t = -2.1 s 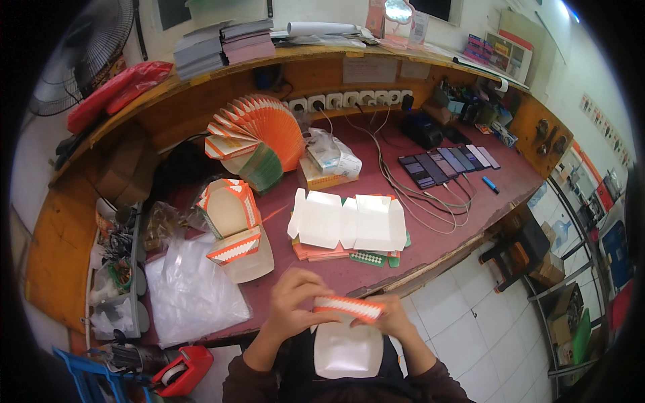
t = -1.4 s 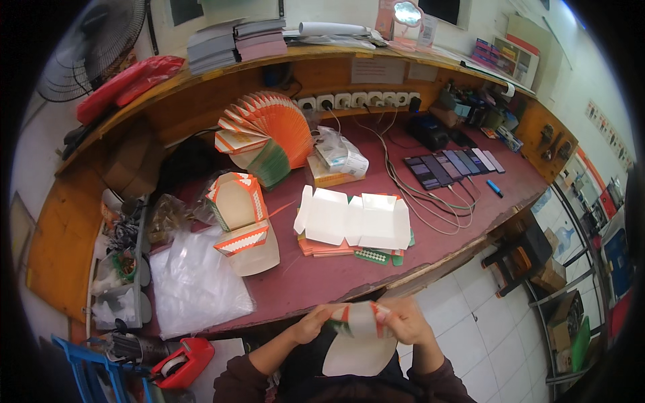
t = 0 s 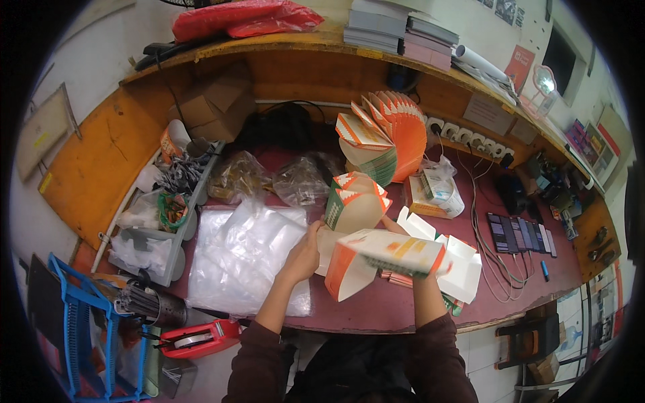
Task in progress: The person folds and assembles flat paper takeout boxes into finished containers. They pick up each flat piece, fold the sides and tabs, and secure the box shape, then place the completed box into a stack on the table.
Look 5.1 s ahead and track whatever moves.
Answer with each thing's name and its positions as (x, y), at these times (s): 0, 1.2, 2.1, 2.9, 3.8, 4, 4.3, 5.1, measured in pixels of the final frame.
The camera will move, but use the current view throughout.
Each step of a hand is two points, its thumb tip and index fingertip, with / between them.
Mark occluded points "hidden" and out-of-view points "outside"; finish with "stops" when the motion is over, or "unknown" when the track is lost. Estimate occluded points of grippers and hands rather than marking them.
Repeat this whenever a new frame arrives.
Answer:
orange, green and yellow paper takeout box: (368, 257) (372, 241) (331, 244) (366, 259) stops
orange, green and yellow paper takeout box: (445, 257) (445, 257) (445, 257) (425, 256) (473, 263) (479, 277) (475, 263) (463, 286)
left hand: (311, 250)/(318, 223) (307, 249)/(318, 224) (304, 239)/(295, 223) (463, 299)/(452, 282) (485, 259)/(480, 263) (489, 285)/(487, 280) (490, 306)/(497, 295) (489, 336)/(492, 323)
right hand: (370, 238)/(369, 219) (369, 241)/(375, 226) (370, 260)/(377, 238) outside (479, 285)/(495, 272) (501, 294)/(508, 289) (492, 313)/(501, 310) (496, 332)/(505, 330)

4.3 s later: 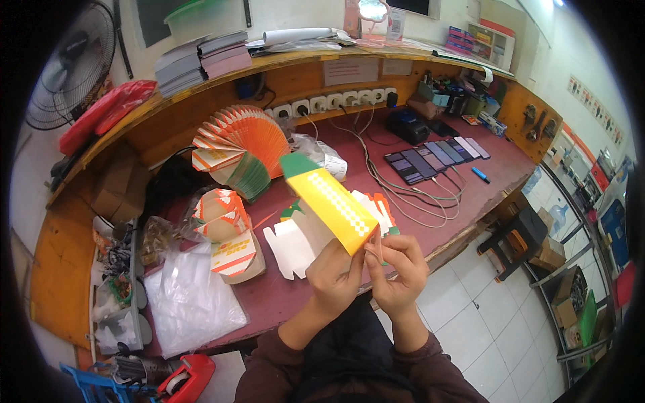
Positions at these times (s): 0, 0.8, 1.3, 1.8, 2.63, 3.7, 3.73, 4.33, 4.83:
orange, green and yellow paper takeout box: (333, 214) (319, 241) (320, 244) (314, 252) (342, 236) (319, 265) (321, 263) (317, 239) (325, 231)
left hand: (365, 246)/(362, 232) (373, 276)/(366, 263) (377, 275)/(373, 264) (362, 274)/(355, 258) (378, 277)/(369, 262) (360, 269)/(350, 257) (362, 271)/(352, 258) (353, 252)/(337, 232) (375, 273)/(368, 267)
right hand: (370, 252)/(373, 246) (377, 270)/(382, 264) (377, 268)/(386, 263) (354, 290)/(359, 264) (393, 244)/(393, 238) (368, 273)/(364, 262) (369, 272)/(366, 261) (340, 305)/(357, 248) (388, 255)/(390, 253)

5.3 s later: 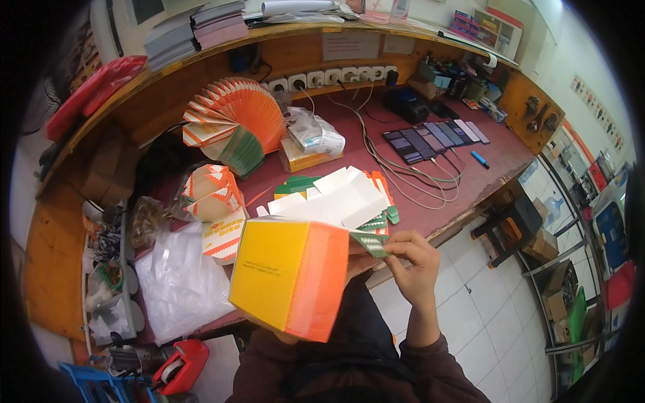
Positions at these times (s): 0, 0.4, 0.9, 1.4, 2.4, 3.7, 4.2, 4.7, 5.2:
orange, green and yellow paper takeout box: (300, 270) (298, 251) (299, 221) (349, 257) (321, 260) (306, 237) (319, 220) (306, 232) (306, 261)
left hand: (352, 249)/(355, 240) (363, 250)/(368, 238) (352, 245)/(359, 236) (378, 248)/(374, 225) (360, 263)/(355, 253) (349, 249)/(345, 234) (337, 233)/(332, 214) (330, 223)/(339, 212) (343, 252)/(335, 240)
right hand: (387, 253)/(384, 245) (378, 249)/(376, 239) (372, 256)/(366, 242) (380, 246)/(382, 231) (367, 255)/(372, 251) (357, 249)/(362, 241) (341, 249)/(341, 229) (370, 238)/(366, 232) (378, 235)/(377, 236)

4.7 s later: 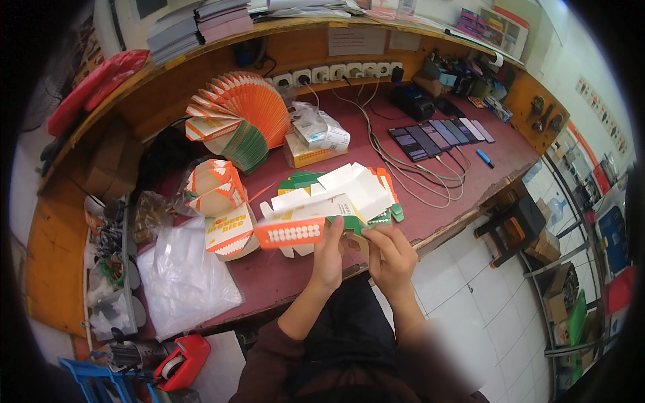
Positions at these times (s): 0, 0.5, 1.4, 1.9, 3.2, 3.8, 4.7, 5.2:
orange, green and yellow paper takeout box: (310, 229) (310, 258) (304, 253) (319, 259) (296, 235) (318, 220) (325, 327) (333, 317)
left hand: (334, 220)/(344, 209) (348, 250)/(339, 237) (338, 252)/(329, 236) (365, 270)/(358, 242) (344, 243)/(339, 232) (352, 254)/(350, 243) (322, 291)/(310, 299) (329, 312)/(341, 311)
right hand: (374, 236)/(372, 230) (383, 233)/(382, 234) (350, 262)/(343, 232) (375, 242)/(370, 226) (360, 248)/(363, 240) (361, 251)/(364, 219) (335, 299)/(346, 297) (332, 273)/(324, 271)

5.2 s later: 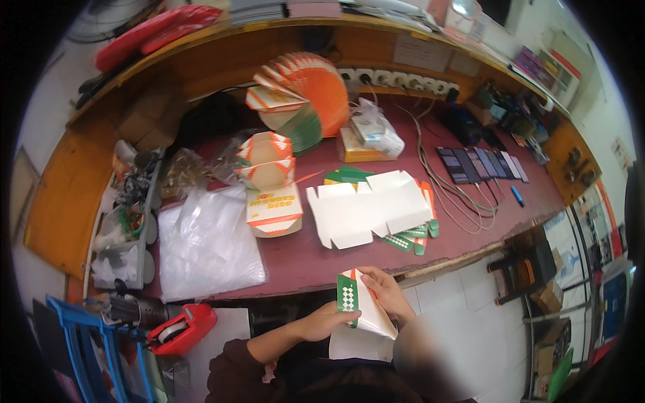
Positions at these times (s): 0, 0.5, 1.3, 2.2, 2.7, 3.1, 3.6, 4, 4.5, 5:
orange, green and yellow paper takeout box: (363, 314) (336, 311) (344, 319) (277, 199) stops
orange, green and yellow paper takeout box: (369, 209) (369, 209) (369, 209) (369, 209) (369, 209) (370, 200) (371, 197) (397, 183) (405, 204) (395, 218)
left hand: (357, 309)/(365, 310) (330, 298)/(339, 298) (329, 314)/(330, 326) (255, 215)/(247, 188) (250, 213)/(234, 203) (375, 244)/(371, 228) (379, 230)/(373, 222) (405, 204)/(403, 201) (417, 238)/(413, 225) (411, 257)/(412, 233)
right hand: (365, 272)/(356, 268) (356, 330)/(345, 304) (376, 319)/(367, 298) (298, 200)/(305, 196) (380, 197)/(390, 182) (419, 206)/(430, 193) (420, 210)/(424, 207) (397, 219)/(410, 198) (420, 237)/(429, 232) (423, 246)/(429, 245)

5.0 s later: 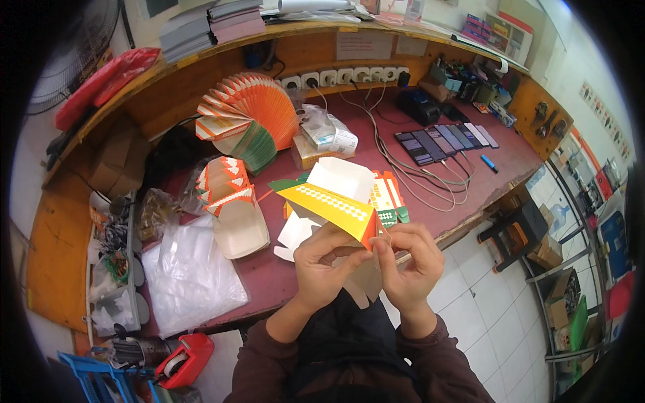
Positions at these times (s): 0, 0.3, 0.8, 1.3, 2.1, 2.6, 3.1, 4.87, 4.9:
orange, green and yellow paper takeout box: (333, 220) (327, 205) (333, 195) (331, 228) (316, 218) (325, 202) (320, 189) (360, 265) (360, 265)
left hand: (366, 253)/(362, 230) (357, 249)/(343, 224) (353, 231)/(341, 225) (380, 248)/(372, 235) (356, 233)/(341, 216) (386, 263)/(375, 259) (363, 232)/(366, 231) (365, 236)/(360, 227) (363, 237)/(359, 229)
right hand: (375, 240)/(380, 238) (366, 253)/(361, 231) (353, 245)/(351, 230) (388, 217)/(386, 209) (353, 278)/(357, 227) (393, 225)/(398, 232) (383, 240)/(394, 238) (388, 246)/(394, 236) (388, 246)/(394, 237)

